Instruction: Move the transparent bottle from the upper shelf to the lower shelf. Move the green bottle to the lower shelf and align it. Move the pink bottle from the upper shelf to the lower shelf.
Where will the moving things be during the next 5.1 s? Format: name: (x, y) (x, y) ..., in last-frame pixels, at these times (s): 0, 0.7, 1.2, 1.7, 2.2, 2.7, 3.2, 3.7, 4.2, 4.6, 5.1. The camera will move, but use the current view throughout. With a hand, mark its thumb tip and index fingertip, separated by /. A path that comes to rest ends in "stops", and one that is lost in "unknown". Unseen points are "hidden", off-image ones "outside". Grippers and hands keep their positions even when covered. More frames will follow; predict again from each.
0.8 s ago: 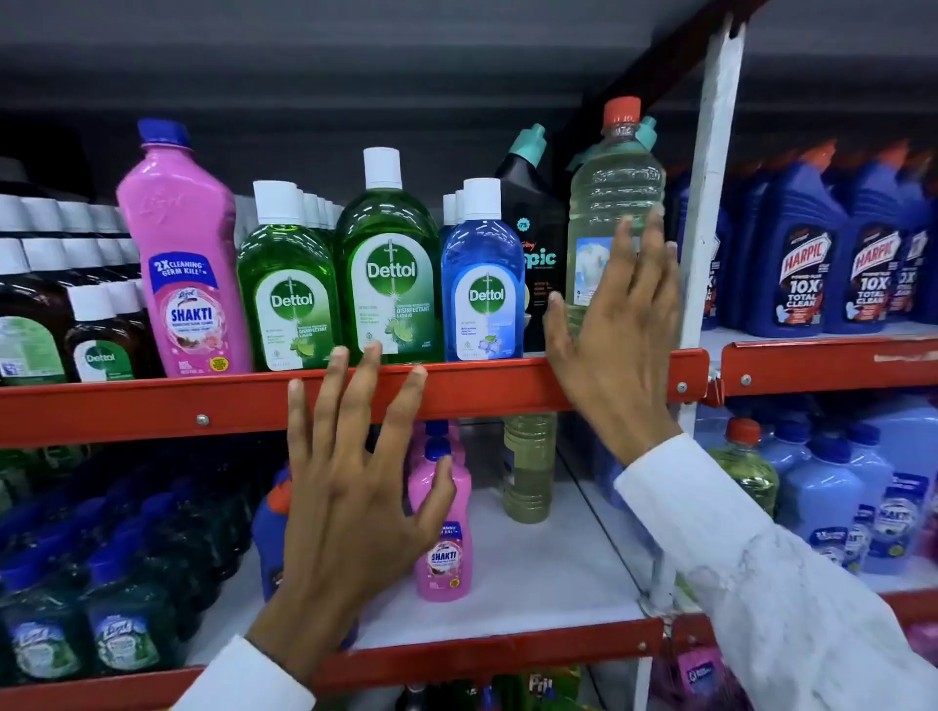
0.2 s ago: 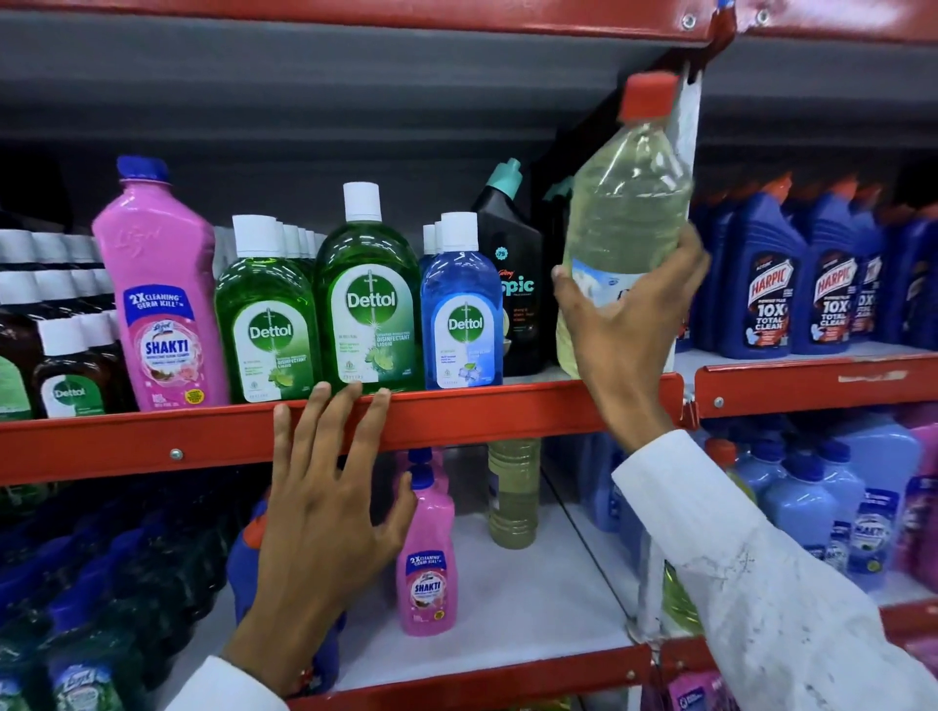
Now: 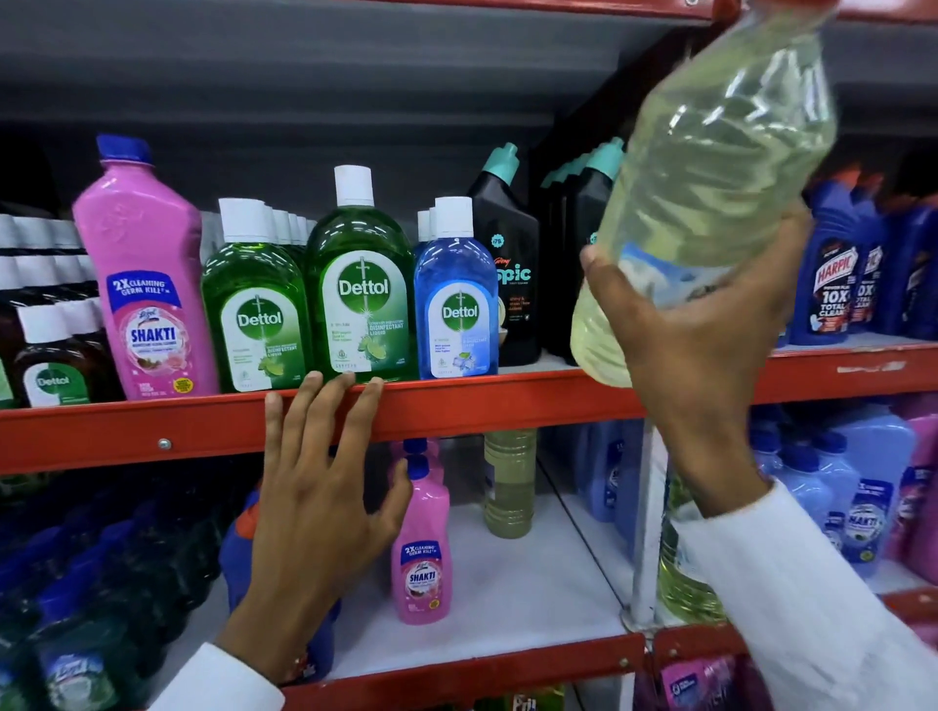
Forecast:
clear pale-yellow bottle with red cap: (701, 198) (551, 518) (523, 498) (517, 495) stops
yellow-green bottle with red cap: (689, 550) (689, 550) (689, 550) (689, 550) (716, 520) (782, 529) (576, 527) (549, 537) stops
pink Shakti bottle with blue cap: (145, 279) (145, 279) (145, 279) (145, 279) (145, 279) (145, 279) (145, 279) (145, 279) (145, 279) (130, 262) (82, 219)
left hand: (395, 458)/(365, 382) (387, 450)/(365, 382) (372, 452)/(365, 380) (436, 462)/(396, 378) (462, 443)/(428, 373) (458, 444)/(425, 375) (390, 451)/(378, 374) (394, 458)/(383, 374) (244, 462)/(203, 387) (188, 480)/(165, 412) (192, 482)/(163, 402)
right hand: (598, 239)/(740, 189) (507, 549)/(561, 498) (487, 515)/(537, 477) (592, 540)/(608, 506) (665, 549)/(735, 521) (689, 527)/(806, 504) (528, 557)/(586, 508) (516, 573)/(561, 520) (372, 400)/(399, 333) (73, 289)/(141, 168) outside/(47, 39)

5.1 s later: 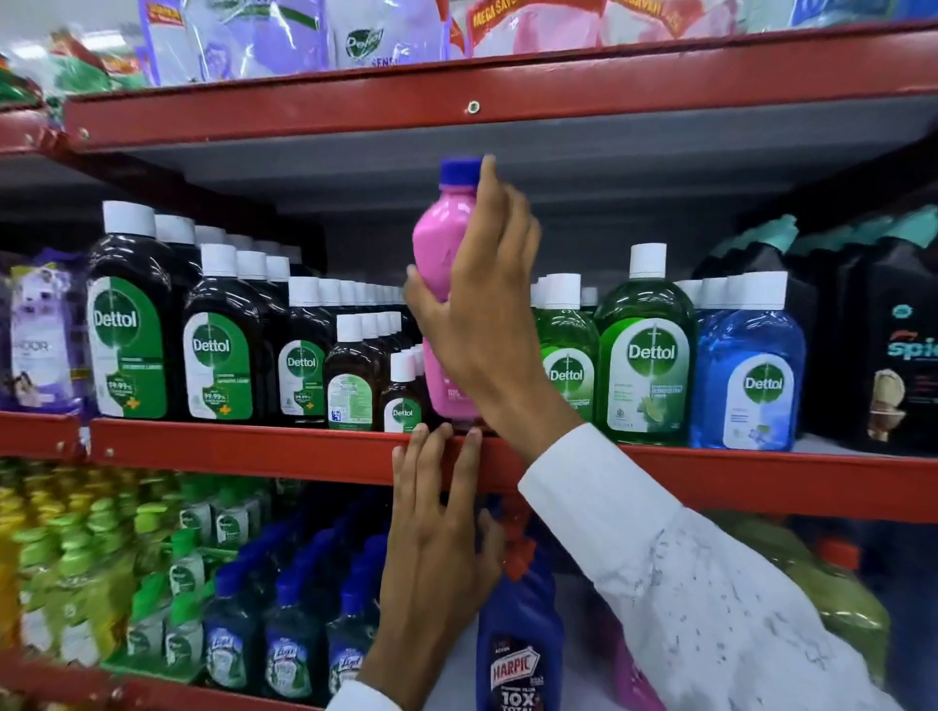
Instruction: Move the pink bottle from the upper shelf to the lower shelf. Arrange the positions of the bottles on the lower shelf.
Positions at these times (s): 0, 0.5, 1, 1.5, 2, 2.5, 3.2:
pink Shakti bottle with blue cap: (454, 290) (670, 486) (678, 637) (665, 647) (659, 647) (658, 647) (668, 650)
left hand: (482, 514)/(469, 439) (503, 508)/(466, 434) (497, 511)/(468, 434) (504, 517)/(469, 436) outside/(620, 674) outside/(621, 689) outside
right hand: (415, 271)/(492, 167) (625, 471)/(699, 348) (641, 622)/(700, 549) (620, 638)/(681, 565) outside/(690, 692) outside/(684, 698) outside

